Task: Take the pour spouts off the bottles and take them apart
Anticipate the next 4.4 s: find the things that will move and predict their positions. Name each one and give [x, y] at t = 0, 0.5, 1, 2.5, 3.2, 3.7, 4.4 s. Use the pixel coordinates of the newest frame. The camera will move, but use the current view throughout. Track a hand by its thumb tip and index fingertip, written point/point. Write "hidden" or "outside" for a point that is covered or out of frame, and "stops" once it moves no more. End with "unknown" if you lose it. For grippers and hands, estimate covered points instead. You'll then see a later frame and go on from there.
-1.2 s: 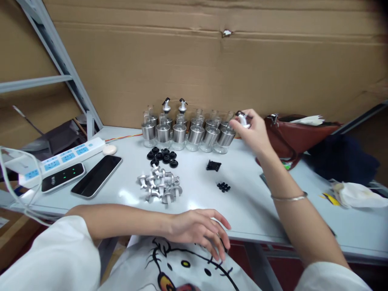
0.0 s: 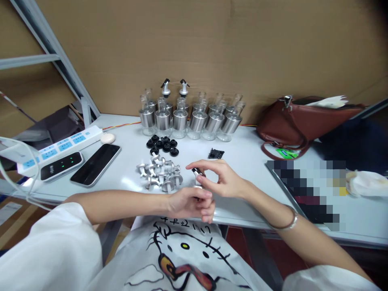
silver pour spout: [199, 181] [202, 183] [203, 188] [203, 194] [202, 193] [202, 191] [205, 199]
black spout lever: [199, 171] [205, 176] [209, 181] [223, 152] [223, 156] hidden hidden
small black spout cap: hidden hidden hidden [202, 180] [203, 178] [202, 176] [204, 164]
left hand: [211, 198]/[197, 205] [210, 200]/[195, 207] [216, 208]/[207, 212] [229, 213]/[205, 217] [226, 211]/[205, 218] [224, 207]/[204, 218] [230, 217]/[205, 222]
right hand: [198, 178]/[186, 171] [200, 192]/[198, 173] [203, 198]/[205, 178] [215, 153]/[233, 157] [223, 156]/[229, 162] [206, 167]/[210, 173] [200, 165]/[218, 173]

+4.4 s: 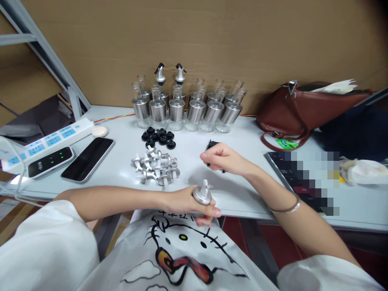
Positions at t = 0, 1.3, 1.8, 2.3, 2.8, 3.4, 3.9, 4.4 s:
silver pour spout: [203, 193] [201, 189] [198, 183] [204, 178] [214, 148] [217, 141] stops
small black spout cap: [202, 157] [219, 159] hidden hidden hidden hidden hidden hidden
black round spout stopper: hidden hidden hidden [198, 177] [174, 145] [148, 130] stops
left hand: [229, 212]/[202, 216] [227, 208]/[203, 214] [220, 199]/[197, 214] [212, 196]/[195, 194] [162, 144]/[171, 141] [144, 127]/[150, 131] [152, 129]/[153, 130] [151, 132]/[151, 133]
right hand: [198, 158]/[216, 166] [219, 162]/[223, 163] [190, 172]/[197, 179] [205, 165]/[218, 180] [215, 128]/[221, 151] [218, 124]/[224, 147] stops

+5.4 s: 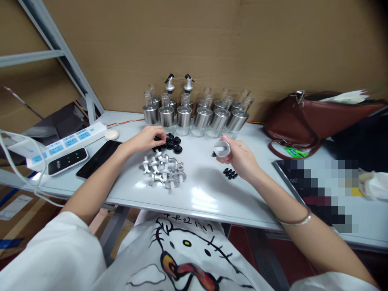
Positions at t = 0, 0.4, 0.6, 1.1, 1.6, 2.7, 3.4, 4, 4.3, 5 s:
silver pour spout: [222, 149] [201, 154] [187, 170] [183, 168] [186, 170] stops
glass bottle with steel sleeve: [187, 100] [187, 100] [187, 100] [187, 100] [187, 100] [257, 47] [211, 158] [209, 170] [210, 172] [212, 172]
silver pour spout: [189, 85] [189, 85] [189, 85] [189, 85] [189, 85] hidden [231, 131] [230, 142] stops
black spout lever: [190, 78] [190, 78] [190, 78] [190, 78] [190, 78] hidden [235, 122] [237, 133] stops
left hand: [165, 141]/[164, 142] [164, 143]/[162, 144] [163, 145]/[160, 146] [169, 136]/[164, 141] [164, 129]/[155, 141] [168, 133]/[158, 144] [174, 142]/[160, 151] [176, 146]/[163, 155] [183, 155]/[169, 159] [184, 157]/[170, 164]
right hand: [221, 134]/[225, 155] [203, 155]/[205, 164] [196, 169]/[192, 171] [194, 172]/[187, 173] [213, 103]/[208, 102] unknown

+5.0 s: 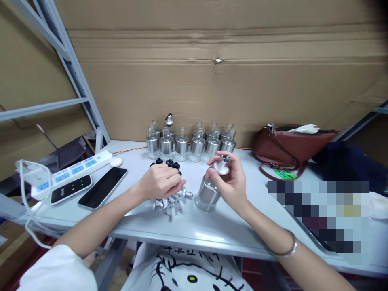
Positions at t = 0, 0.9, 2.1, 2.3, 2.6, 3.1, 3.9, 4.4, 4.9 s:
glass bottle with steel sleeve: [209, 193] [206, 197] [209, 207] [207, 204] [208, 203] [208, 202] [205, 194] [187, 146] [187, 142]
silver pour spout: [222, 167] [215, 174] [214, 183] [211, 179] [208, 175] [216, 176] [227, 156] [232, 155] [229, 156]
black spout lever: [226, 159] [221, 166] [222, 173] [218, 169] [216, 165] [224, 166] hidden hidden hidden
left hand: [184, 180]/[172, 188] [208, 208]/[203, 169] [214, 222]/[205, 204] [210, 214]/[213, 195] [210, 214]/[209, 197] [214, 216]/[213, 196] [212, 200]/[206, 179] [190, 143]/[183, 135] [192, 146]/[186, 134]
right hand: [208, 170]/[216, 156] [202, 176]/[201, 162] [203, 184]/[212, 187] [206, 176]/[200, 181] [208, 165]/[197, 179] [221, 163]/[204, 176] [231, 145]/[222, 153] [237, 139]/[225, 150] [234, 139]/[221, 153]

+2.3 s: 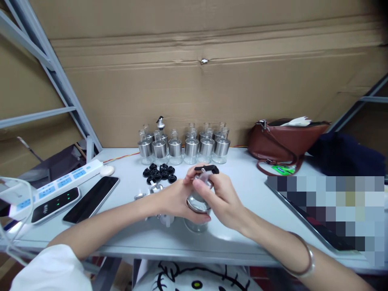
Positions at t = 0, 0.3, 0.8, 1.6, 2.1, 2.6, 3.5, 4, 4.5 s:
glass bottle with steel sleeve: [198, 210] [198, 209] [195, 210] [196, 199] [178, 148] [178, 144] [174, 138] stops
silver pour spout: [204, 181] [200, 177] [208, 177] [221, 155] [225, 153] [222, 155] [207, 167] [184, 180] [183, 188]
black spout lever: [208, 169] [205, 165] [215, 164] hidden hidden hidden [211, 158] [192, 174] [190, 180]
left hand: [207, 219]/[209, 199] [207, 220]/[206, 200] [211, 222]/[209, 199] [208, 204]/[201, 181] [182, 145]/[175, 137] [186, 148]/[179, 137] [186, 190]/[188, 197] [190, 196]/[183, 176] [191, 200]/[182, 184]
right hand: [197, 178]/[192, 184] [198, 166]/[189, 182] [211, 162]/[196, 178] [224, 143]/[214, 152] [229, 137]/[218, 149] [225, 137]/[214, 152] [200, 158]/[201, 162] [189, 179]/[186, 174] [183, 186]/[186, 176]

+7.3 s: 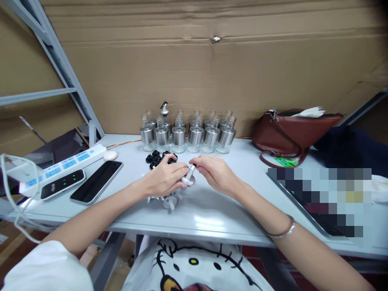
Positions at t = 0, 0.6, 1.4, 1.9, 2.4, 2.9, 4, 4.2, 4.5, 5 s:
silver pour spout: [189, 177] [186, 176] [188, 165] [184, 163] [189, 162] [191, 163] [185, 158] stops
small black spout cap: [194, 165] [194, 167] [195, 163] [193, 165] [197, 160] [200, 159] [205, 157] [209, 169] [218, 173] [226, 179]
left hand: [188, 186]/[187, 180] [190, 183]/[185, 178] [181, 171]/[189, 159] [179, 155]/[185, 158] [183, 164]/[187, 155] [187, 170]/[191, 159] [181, 153]/[183, 152] stops
right hand: [197, 167]/[188, 164] [195, 167]/[191, 169] [196, 164]/[198, 173] [195, 167]/[191, 167] [198, 160]/[197, 165] [200, 158]/[201, 166] [202, 155]/[204, 160] [206, 166]/[211, 168] [220, 172]/[220, 175] [234, 178]/[228, 181]

